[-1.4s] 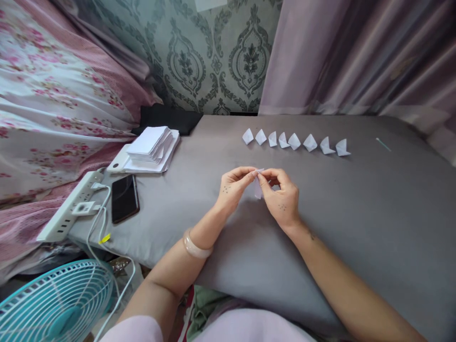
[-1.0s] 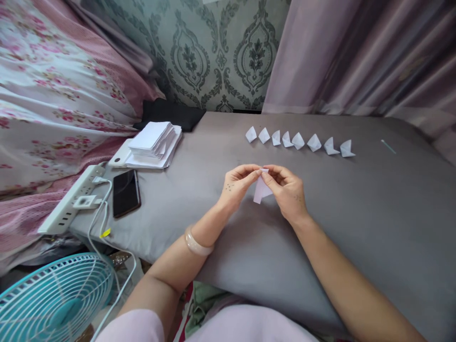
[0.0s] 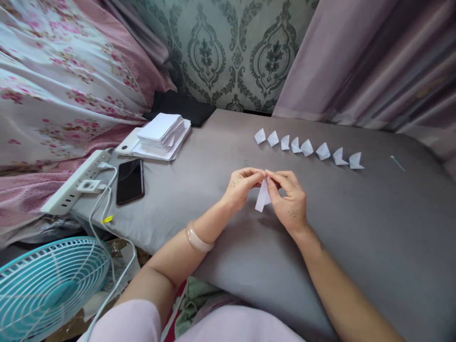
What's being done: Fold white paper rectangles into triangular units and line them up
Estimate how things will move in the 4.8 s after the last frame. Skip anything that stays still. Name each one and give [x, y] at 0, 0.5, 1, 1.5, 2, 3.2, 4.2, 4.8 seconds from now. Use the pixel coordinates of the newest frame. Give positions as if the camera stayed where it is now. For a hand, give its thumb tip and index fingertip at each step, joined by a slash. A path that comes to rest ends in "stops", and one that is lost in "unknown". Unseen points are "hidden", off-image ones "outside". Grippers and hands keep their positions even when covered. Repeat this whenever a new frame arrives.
white folded paper: [263, 195] [261, 193] [266, 189] [268, 196] [268, 199] [271, 170] [273, 177] [269, 185]
left hand: [268, 174]/[266, 176] [268, 174]/[268, 173] [270, 173]/[268, 173] [273, 176]/[271, 178] [272, 179]/[269, 181] [271, 178]/[267, 179] [278, 185]/[276, 185] [269, 173]/[266, 174]
right hand: [271, 180]/[264, 172] [274, 187]/[263, 168] [279, 177]/[272, 172] [271, 178]/[269, 181] [268, 180]/[268, 185] [292, 170]/[287, 174] [277, 180]/[277, 179] [275, 180]/[275, 176]

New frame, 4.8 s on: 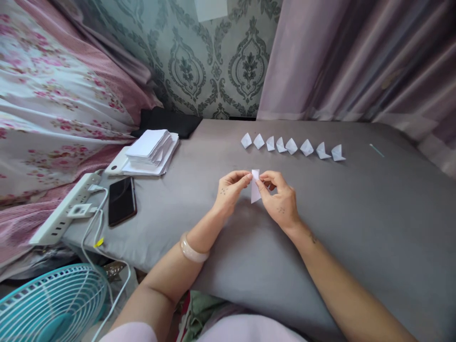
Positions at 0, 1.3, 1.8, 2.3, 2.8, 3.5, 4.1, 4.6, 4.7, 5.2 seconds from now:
white folded paper: [255, 187] [259, 193] [259, 198] [253, 201] [257, 192] [253, 189] [251, 190] [251, 191] [249, 190] [255, 194]
right hand: [260, 182]/[259, 177] [261, 179]/[259, 180] [256, 180]/[256, 182] [254, 183]/[255, 182] [261, 178]/[262, 179] [260, 180]/[257, 180] [257, 182]/[253, 183] [258, 183]/[256, 189] [255, 183]/[260, 185] [254, 181]/[256, 175]

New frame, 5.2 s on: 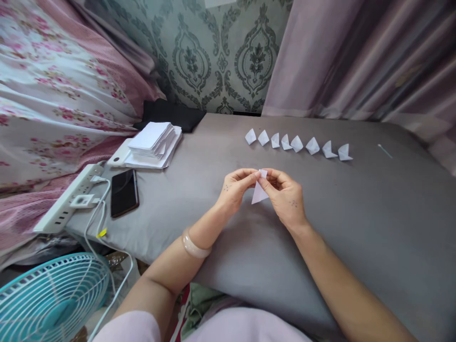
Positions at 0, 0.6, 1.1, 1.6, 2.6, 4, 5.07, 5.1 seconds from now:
left hand: [261, 174]/[259, 175] [260, 173]/[259, 176] [260, 175]/[259, 177] [259, 174]/[258, 175] [258, 172]/[257, 174] [258, 171]/[259, 176] [267, 191]/[264, 187] [266, 190]/[264, 187]
right hand: [259, 178]/[261, 172] [259, 179]/[259, 172] [257, 180]/[257, 172] [261, 178]/[257, 172] [266, 185]/[250, 174] [264, 178]/[265, 177] stops

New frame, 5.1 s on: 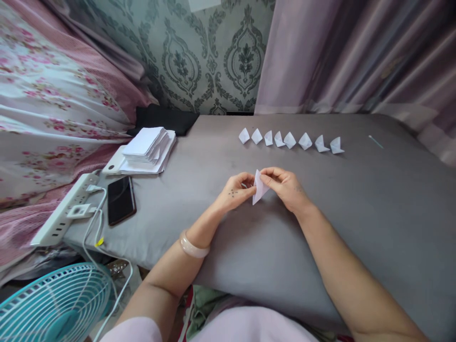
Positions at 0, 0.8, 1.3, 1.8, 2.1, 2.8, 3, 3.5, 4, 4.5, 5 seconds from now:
white folded paper: [259, 187] [256, 177] [253, 180] [251, 181] [249, 185] [250, 186] [250, 186] [254, 181] [256, 182] [256, 180] [253, 177]
left hand: [260, 188]/[258, 185] [250, 184]/[252, 177] [247, 184]/[255, 173] [249, 182]/[255, 173] [252, 173]/[252, 174] [253, 176]/[252, 175] [255, 177]/[253, 178] [251, 179]/[249, 181] [252, 181]/[249, 183] [252, 181]/[249, 184] [247, 177]/[246, 181]
right hand: [260, 177]/[260, 175] [259, 179]/[257, 167] [259, 180]/[253, 168] [260, 183]/[249, 169] [261, 186]/[247, 171] [253, 177]/[251, 177] [252, 178]/[251, 180] [253, 180]/[250, 184] [252, 186]/[251, 187] [252, 186]/[253, 185] [253, 182]/[250, 188]

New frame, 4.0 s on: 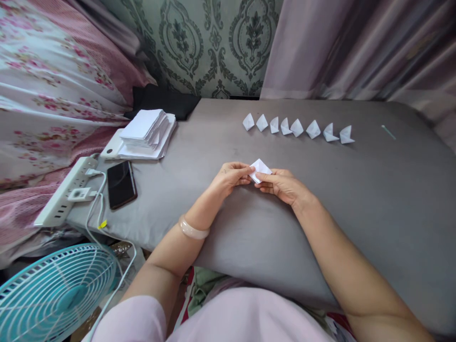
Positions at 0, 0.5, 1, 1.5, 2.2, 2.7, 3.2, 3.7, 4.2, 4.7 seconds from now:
white folded paper: [260, 170] [261, 169] [258, 165] [260, 165] [263, 159] [265, 159] [262, 158] [253, 159] stops
left hand: [256, 169]/[253, 171] [256, 169]/[252, 173] [252, 165]/[249, 170] [250, 160]/[251, 169] [260, 169]/[258, 165] [259, 169]/[257, 169] [259, 169]/[255, 168] [251, 167]/[250, 166] stops
right hand: [255, 175]/[255, 175] [256, 174]/[257, 174] [257, 170]/[254, 177] [258, 170]/[260, 177] [262, 165]/[259, 169] [260, 166]/[261, 172] [259, 165]/[265, 168] [259, 170]/[253, 168] stops

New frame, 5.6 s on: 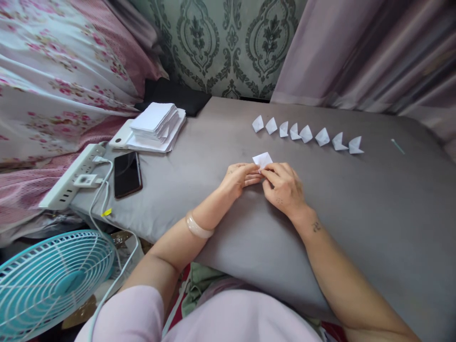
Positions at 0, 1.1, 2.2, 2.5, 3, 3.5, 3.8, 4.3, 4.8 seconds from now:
white folded paper: [262, 161] [267, 163] [272, 168] [270, 172] [273, 169] [270, 174] [270, 173] [271, 171] [267, 170]
left hand: [261, 168]/[259, 169] [265, 170]/[260, 171] [268, 165]/[261, 172] [266, 165]/[256, 175] [272, 163]/[260, 175] [271, 163]/[259, 174] [272, 164]/[260, 176] [272, 165]/[265, 173] [273, 168]/[266, 173]
right hand: [268, 178]/[258, 174] [266, 166]/[265, 174] [267, 177]/[264, 180] [266, 180]/[264, 184] [269, 179]/[268, 185] [276, 168]/[273, 181] [277, 166]/[272, 179] [267, 178]/[265, 180] [262, 181]/[261, 188]

